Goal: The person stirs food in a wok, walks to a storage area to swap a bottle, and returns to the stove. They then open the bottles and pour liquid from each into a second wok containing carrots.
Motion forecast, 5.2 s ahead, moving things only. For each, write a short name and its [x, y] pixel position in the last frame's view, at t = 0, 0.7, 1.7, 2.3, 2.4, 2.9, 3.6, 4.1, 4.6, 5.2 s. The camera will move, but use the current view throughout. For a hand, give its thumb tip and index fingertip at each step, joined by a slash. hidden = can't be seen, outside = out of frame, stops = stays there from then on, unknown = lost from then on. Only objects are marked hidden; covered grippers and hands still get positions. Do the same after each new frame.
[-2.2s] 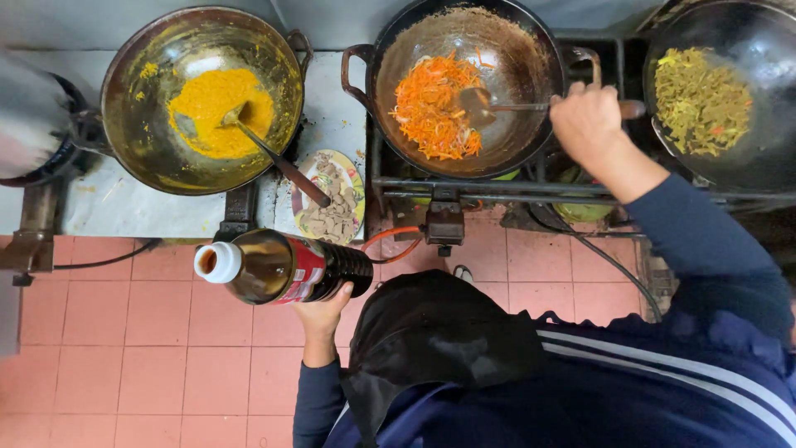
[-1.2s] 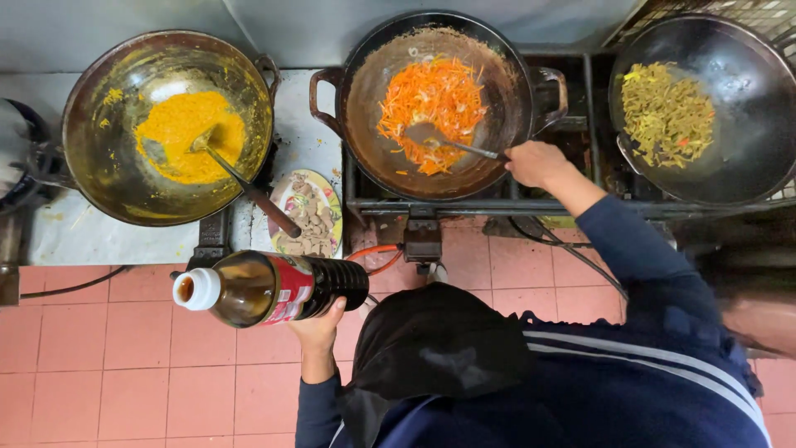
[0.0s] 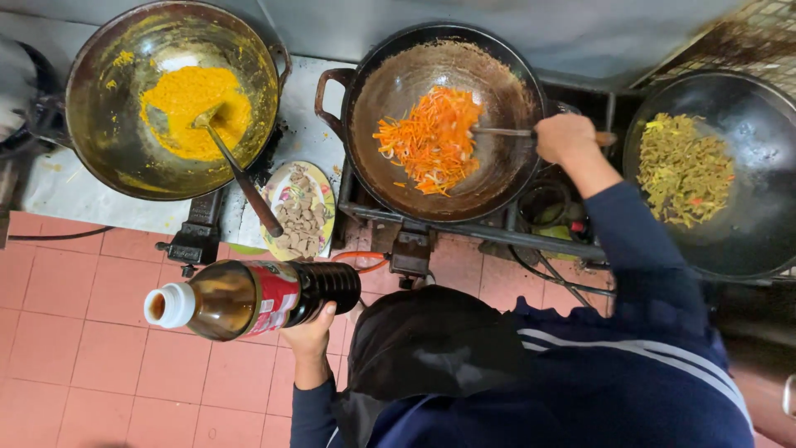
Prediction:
dark sauce bottle with red label: [259, 297] [230, 313] [209, 292] [229, 305] [233, 309] [259, 315] [224, 305] [163, 293] [134, 277] [137, 328]
metal spatula with reddish wooden handle: [525, 133] [511, 172] [495, 172] [532, 87] [502, 80] [578, 117] [544, 148] [473, 168] [460, 194] [434, 191]
left hand: [335, 300]/[299, 272] [304, 322]/[270, 292] [286, 306]/[256, 277] [309, 305]/[269, 278] [316, 306]/[276, 277] [339, 309]/[292, 277] [301, 311]/[266, 281] [251, 304]/[212, 266] [218, 295]/[184, 254] [206, 328]/[177, 313]
right hand: [548, 140]/[547, 138] [530, 179]/[536, 173] [528, 194]/[517, 174] [548, 86]/[553, 88] [525, 90]/[520, 78] [588, 117]/[594, 112] [560, 146]/[562, 144] [493, 202]/[492, 190] [485, 230]/[484, 206] [285, 235]/[281, 195]

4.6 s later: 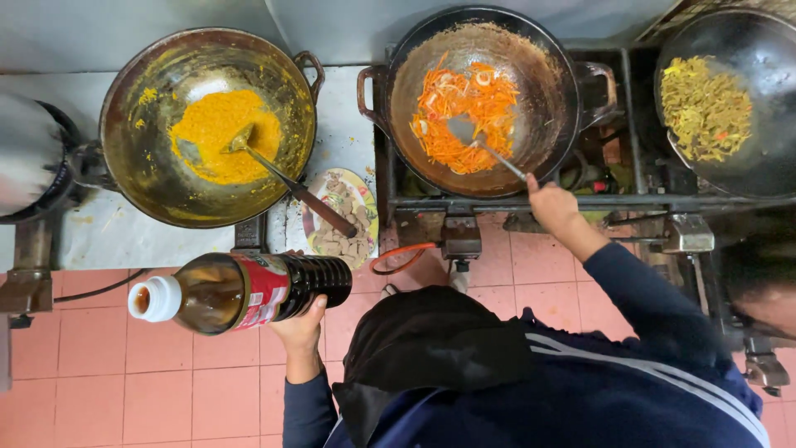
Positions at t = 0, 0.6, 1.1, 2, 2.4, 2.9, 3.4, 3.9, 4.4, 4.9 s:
dark sauce bottle with red label: [246, 290] [242, 346] [242, 405] [97, 427] outside [116, 423] [42, 437] [70, 401] [250, 332] outside
metal spatula with reddish wooden handle: [507, 164] [484, 166] stops
metal spatula with dark wooden handle: [289, 183] [289, 183] [304, 167] [258, 176] [293, 197] [279, 160] [209, 167] [239, 194] [255, 242] hidden
left hand: [327, 294]/[283, 262] [308, 334]/[275, 325] [306, 378]/[260, 374] [166, 407]/[124, 403] [191, 422]/[146, 424] [189, 400]/[145, 390] [123, 421]/[84, 407] [139, 403]/[107, 385] [280, 377]/[271, 336] outside
right hand: [538, 195]/[531, 172] [355, 232]/[345, 194] [371, 178]/[347, 155] [324, 219]/[308, 190] [367, 210]/[345, 181] [345, 194]/[325, 170] [264, 212]/[258, 182] [308, 237]/[295, 208] [338, 300]/[347, 266] outside

